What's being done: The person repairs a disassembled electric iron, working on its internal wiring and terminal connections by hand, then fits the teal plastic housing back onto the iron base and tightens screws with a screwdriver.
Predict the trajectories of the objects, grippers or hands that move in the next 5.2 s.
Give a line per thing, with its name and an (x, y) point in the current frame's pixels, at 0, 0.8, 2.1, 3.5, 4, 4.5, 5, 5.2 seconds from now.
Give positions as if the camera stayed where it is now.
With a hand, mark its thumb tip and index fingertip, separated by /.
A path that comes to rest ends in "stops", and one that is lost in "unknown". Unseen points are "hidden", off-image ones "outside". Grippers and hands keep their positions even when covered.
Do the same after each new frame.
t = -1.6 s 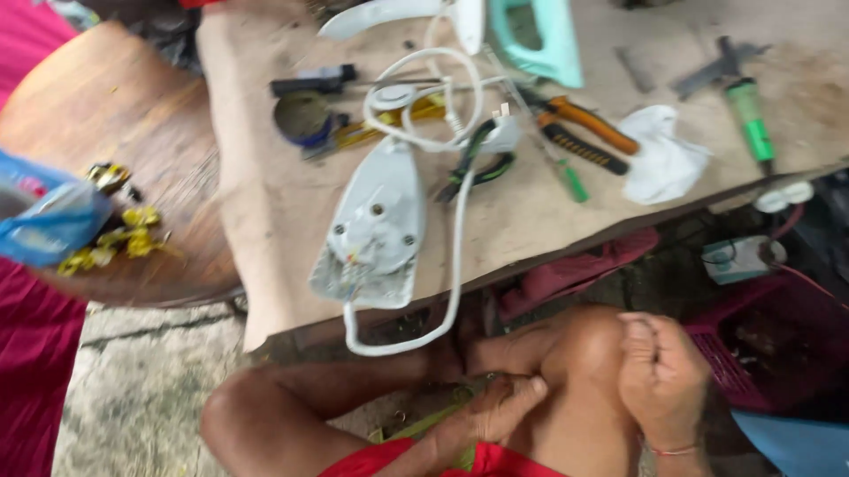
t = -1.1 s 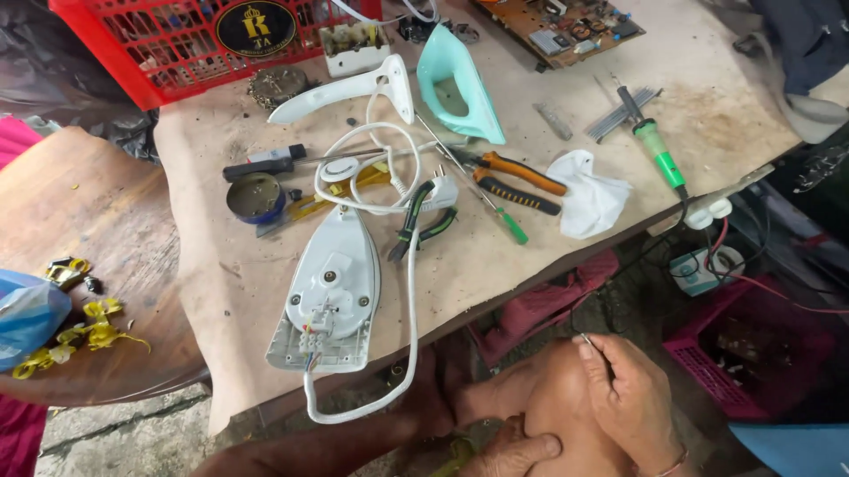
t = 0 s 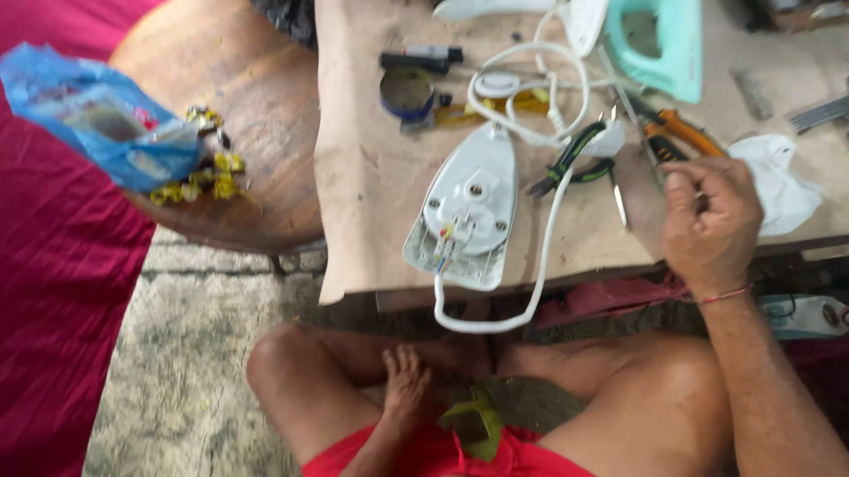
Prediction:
left hand: (426, 389)/(428, 369) (410, 274)/(422, 248) (438, 185)/(439, 185) (443, 196)/(441, 190) stops
right hand: (676, 176)/(666, 169) (678, 185)/(667, 179) (719, 178)/(701, 178) stops

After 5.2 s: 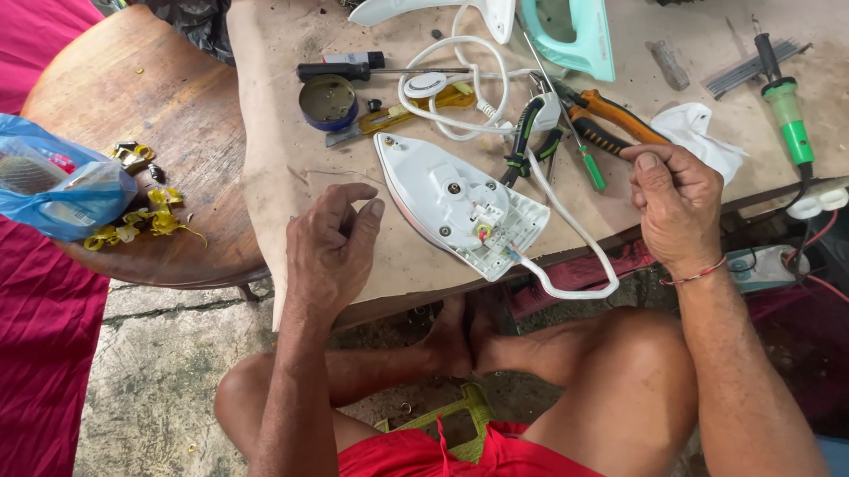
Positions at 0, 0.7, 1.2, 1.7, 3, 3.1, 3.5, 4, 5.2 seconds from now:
white iron handle: (438, 5) (438, 5) (438, 5) (438, 5) (438, 5) (438, 5) (438, 5) (438, 5) outside
left hand: (375, 204)/(374, 198) (376, 204)/(373, 199) (381, 208)/(376, 192) (372, 196)/(372, 147) (447, 250)/(425, 184) (450, 247)/(424, 186) (461, 250)/(418, 202) (457, 261)/(421, 166) (460, 271)/(424, 170)
right hand: (643, 155)/(627, 155) (643, 156)/(626, 157) (641, 155)/(624, 156) (625, 153)/(610, 155) (647, 152)/(627, 149) (651, 150)/(631, 147) (651, 149)/(634, 145) (638, 150)/(622, 146) outside

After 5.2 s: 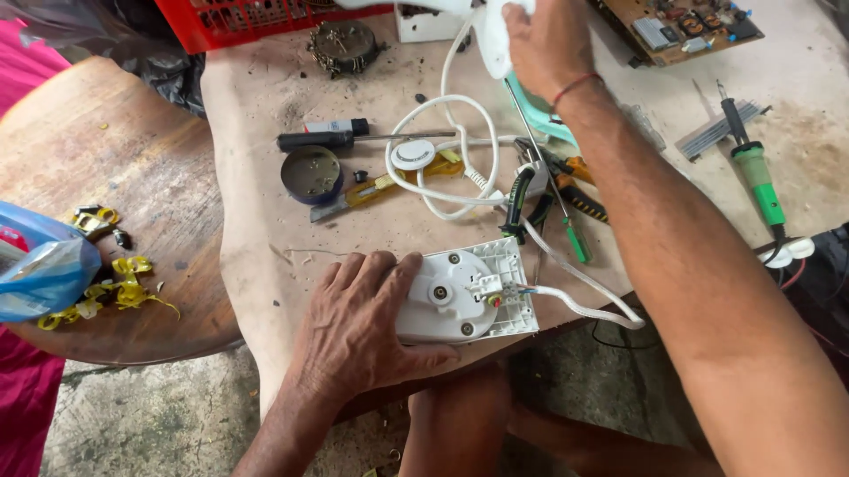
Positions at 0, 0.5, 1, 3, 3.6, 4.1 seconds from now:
white iron base: (438, 297) (456, 309) stops
white iron handle: (484, 20) outside (725, 5) (827, 49) (776, 74) outside
white power cord with plug: (478, 200) (478, 200) (478, 200) (532, 160) (509, 136) (454, 13)
black-handled screwdriver: (329, 139) (362, 140) (356, 104) (435, 114) stops
left hand: (456, 361)/(414, 254) (367, 145)/(371, 142) (358, 100)/(365, 121) outside (511, 130)/(553, 111) outside
right hand: (510, 5)/(514, 3) outside outside outside (780, 74)/(770, 58) outside

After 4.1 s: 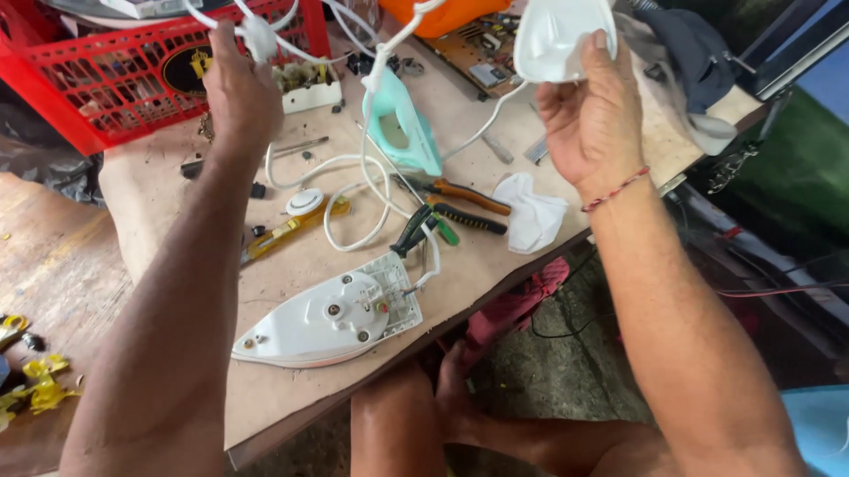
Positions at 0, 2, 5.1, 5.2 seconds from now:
white iron handle: (564, 37) (428, 50) (402, 126) (395, 124)
white power cord with plug: (312, 86) (573, 119) hidden (572, 129)
left hand: (252, 67)/(229, 26) (451, 76)/(392, 41) (427, 117)/(436, 125) (429, 122)/(429, 129)
right hand: (594, 35)/(589, 23) (582, 14)/(599, 36) unknown

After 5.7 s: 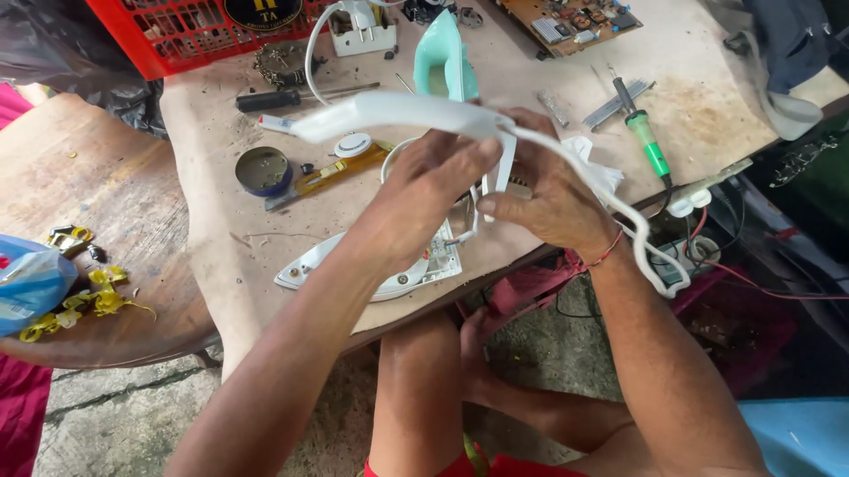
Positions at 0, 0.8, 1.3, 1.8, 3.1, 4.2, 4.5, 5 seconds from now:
teal plastic iron housing: (444, 60) (444, 60) (444, 60) (444, 60) (444, 34) (413, 123) (353, 179) (372, 259)
white iron handle: (418, 115) (412, 195) (439, 153) (490, 152) (435, 139) (435, 169) stops
white power cord with plug: (604, 195) (604, 195) (673, 38) (736, 48) (589, 210) stops
left hand: (487, 144)/(491, 131) (393, 219)/(381, 179) (420, 183)/(409, 146) (481, 172)/(466, 143) (408, 163)/(408, 139) (391, 117)/(356, 74) (326, 172)/(325, 109) (357, 254)/(364, 200)
right hand: (481, 199)/(496, 116) (466, 250)/(447, 167) (639, 31)/(587, 37) (720, 31)/(680, 35) (465, 68)/(463, 46) (427, 192)/(431, 162) (484, 233)/(476, 214) (484, 233)/(466, 211)

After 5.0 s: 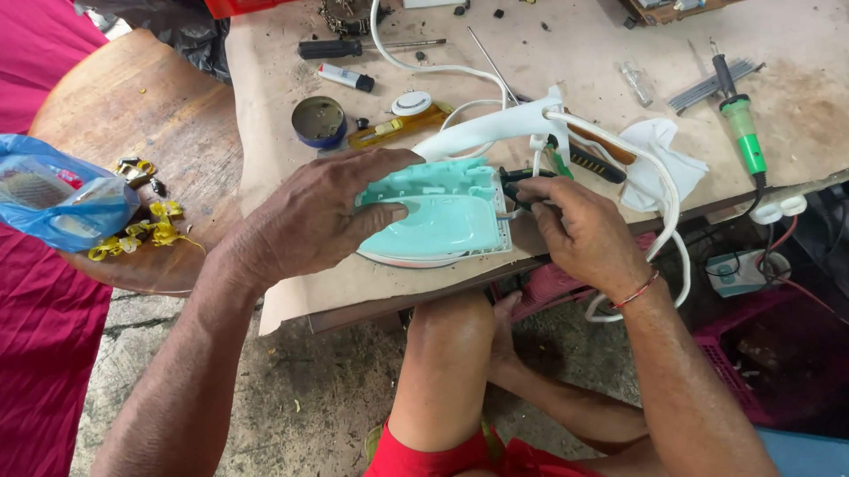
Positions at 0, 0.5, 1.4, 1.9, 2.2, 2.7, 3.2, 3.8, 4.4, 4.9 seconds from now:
white iron base: (431, 252) (431, 252) (431, 252) (431, 252) (431, 252) (431, 252) (392, 256) (407, 251) (412, 260) (426, 263)
teal plastic iron housing: (424, 212) (420, 213) (445, 210) (427, 205) (457, 204) (427, 217) (420, 216) (441, 208) (413, 214) (430, 214)
left hand: (406, 209)/(419, 154) (403, 213)/(420, 164) (429, 206)/(446, 159) (402, 209)/(414, 163) (438, 211)/(445, 160) (320, 217)/(340, 187) (342, 239)/(343, 207) (341, 244)/(327, 192) (340, 241)/(340, 211) (403, 236)/(390, 189)
right hand: (537, 208)/(521, 181) (549, 199)/(533, 179) (527, 174)/(501, 140) (554, 200)/(537, 174) (518, 214)/(502, 144) (501, 218)/(485, 155) (506, 218)/(490, 160) (516, 195)/(507, 147) (480, 220)/(459, 161) (511, 228)/(504, 158)

